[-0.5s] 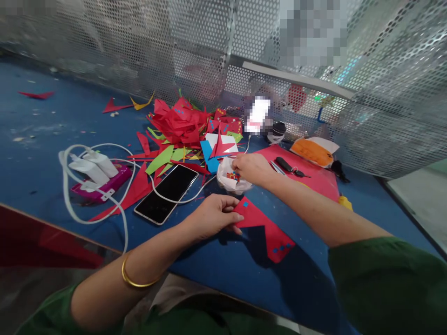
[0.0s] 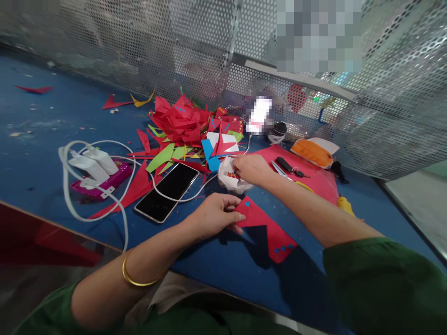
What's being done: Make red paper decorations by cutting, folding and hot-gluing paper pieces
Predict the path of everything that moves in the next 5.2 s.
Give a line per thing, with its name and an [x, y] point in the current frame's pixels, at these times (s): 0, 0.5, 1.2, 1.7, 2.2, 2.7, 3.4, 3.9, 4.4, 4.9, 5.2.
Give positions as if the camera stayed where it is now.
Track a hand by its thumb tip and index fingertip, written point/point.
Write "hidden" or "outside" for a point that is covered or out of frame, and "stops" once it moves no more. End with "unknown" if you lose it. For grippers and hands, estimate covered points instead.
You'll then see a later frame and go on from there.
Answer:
red paper cutout with blue dots: [265, 221] [264, 220] [264, 218] [262, 216] [272, 215] [281, 217] [277, 216] [273, 216] [266, 216] stops
left hand: [248, 218]/[252, 217] [246, 217]/[251, 214] [246, 216]/[250, 214] [247, 214]/[248, 210] [257, 217]/[258, 211] [267, 217]/[260, 214] [261, 211]/[252, 199] [264, 215]/[263, 215] stops
right hand: [238, 168]/[235, 170] [238, 167]/[235, 169] [239, 169]/[236, 173] [245, 164]/[243, 166] [279, 205]/[281, 211] [284, 209]/[283, 212] [278, 208]/[277, 211] [277, 206]/[275, 211] [270, 208]/[267, 215] [271, 207]/[270, 210] [269, 210]/[269, 215]

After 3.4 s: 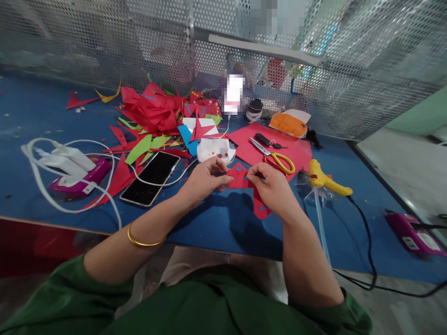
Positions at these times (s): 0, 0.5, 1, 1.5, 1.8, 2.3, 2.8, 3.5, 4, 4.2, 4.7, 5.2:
red paper cutout with blue dots: [249, 182] [246, 183] [239, 183] [240, 183] [239, 184] [247, 187] [246, 189] stops
small blue sequin: [246, 178] [244, 174] hidden hidden hidden [245, 178] [242, 179] [237, 180] stops
left hand: [234, 180]/[226, 172] [237, 183]/[237, 184] [236, 184]/[236, 185] [236, 183]/[235, 184] [236, 183]/[235, 185] [238, 186]/[235, 187] [234, 177]/[234, 180] [235, 179]/[236, 184] stops
right hand: [250, 176]/[249, 179] [248, 174]/[247, 178] [242, 177]/[240, 182] [242, 175]/[241, 178] [241, 178]/[241, 183] [248, 176]/[249, 181] [247, 178]/[247, 182] [242, 179]/[242, 183] [245, 175]/[246, 171] [243, 179]/[241, 174] stops

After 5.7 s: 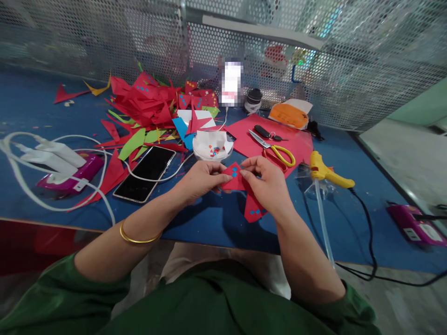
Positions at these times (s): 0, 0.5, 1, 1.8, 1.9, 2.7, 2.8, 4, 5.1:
left hand: [235, 178]/[232, 178] [235, 178]/[232, 178] [235, 177]/[231, 178] [235, 178]/[231, 178] [235, 179]/[230, 179] [237, 178]/[225, 181] [237, 178]/[226, 181] [239, 174]/[224, 182] [235, 168]/[226, 181]

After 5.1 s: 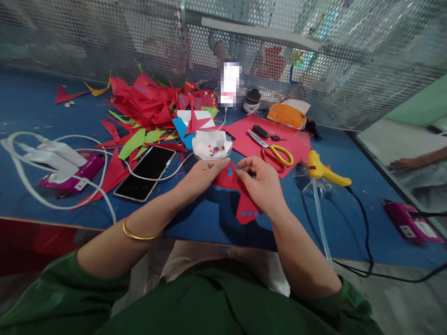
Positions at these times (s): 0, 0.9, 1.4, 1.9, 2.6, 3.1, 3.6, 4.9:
yellow hot glue gun: [321, 169] [321, 169] [317, 167] [327, 146] [251, 189] stops
red paper cutout with blue dots: [239, 185] [241, 178] [241, 178] [243, 172] [238, 165] stops
small blue sequin: [230, 174] [226, 166] [228, 167] [227, 163] [226, 161] stops
left hand: [233, 166]/[225, 180] [232, 173]/[228, 172] [230, 175]/[231, 172] [231, 175]/[232, 167] stops
right hand: [237, 171]/[237, 168] [340, 175]/[328, 163] [320, 176]/[319, 172] [311, 154]/[311, 153] [242, 196]/[250, 193] [241, 196]/[251, 195] [243, 194]/[253, 196] [245, 195]/[253, 197]

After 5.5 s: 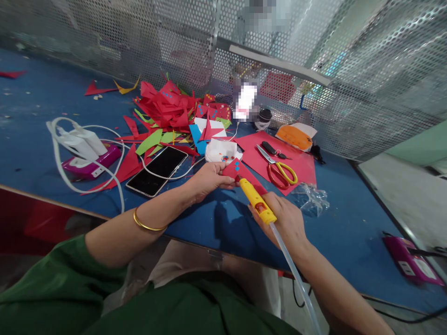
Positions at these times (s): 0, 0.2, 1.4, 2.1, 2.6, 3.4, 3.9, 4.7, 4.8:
yellow hot glue gun: [258, 202] [267, 200] [317, 188] [314, 179] stops
red paper cutout with blue dots: [249, 175] [244, 172] [251, 184] [255, 188] [252, 192] stops
small blue sequin: [237, 168] [238, 169] [240, 172] [244, 177] [243, 183] stops
left hand: [239, 182]/[241, 175] [239, 183]/[242, 173] [241, 186]/[243, 177] [245, 191]/[247, 183] [241, 191]/[243, 189] [241, 191]/[242, 193] stops
right hand: [252, 206]/[259, 208] [257, 203]/[263, 208] [318, 198]/[315, 194] [253, 182]/[250, 175] [249, 149]/[242, 148] [228, 152]/[226, 156] [228, 152]/[226, 156] [228, 151]/[223, 152] [228, 150]/[221, 147]

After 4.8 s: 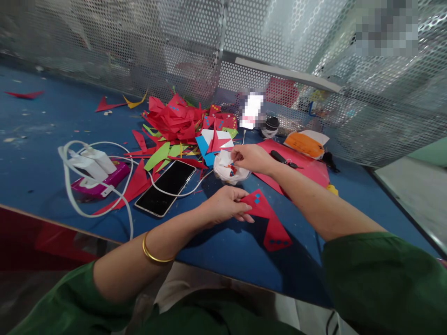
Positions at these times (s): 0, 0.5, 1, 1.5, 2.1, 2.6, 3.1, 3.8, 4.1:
red paper cutout with blue dots: [268, 213] [268, 212] [268, 212] [268, 212] [267, 201] [271, 199] [274, 206] [276, 198] [272, 196]
small blue sequin: [257, 201] [256, 200] [257, 201] [256, 200] [253, 192] [256, 189] [260, 195] [259, 188] [256, 189]
small blue sequin: hidden hidden hidden hidden [250, 146] [287, 211] [272, 205] [270, 195] [271, 189]
left hand: [253, 209]/[256, 210] [253, 208]/[255, 209] [254, 208]/[255, 209] [253, 209]/[254, 209] [256, 201]/[256, 196] [259, 201]/[258, 196] [261, 205]/[261, 201] stops
right hand: [238, 162]/[230, 159] [239, 160]/[232, 162] [236, 163]/[231, 165] [239, 160]/[230, 159] [256, 145]/[247, 143] [296, 211]/[289, 203] [278, 205]/[272, 202] [273, 194]/[266, 192] [275, 190]/[270, 189]

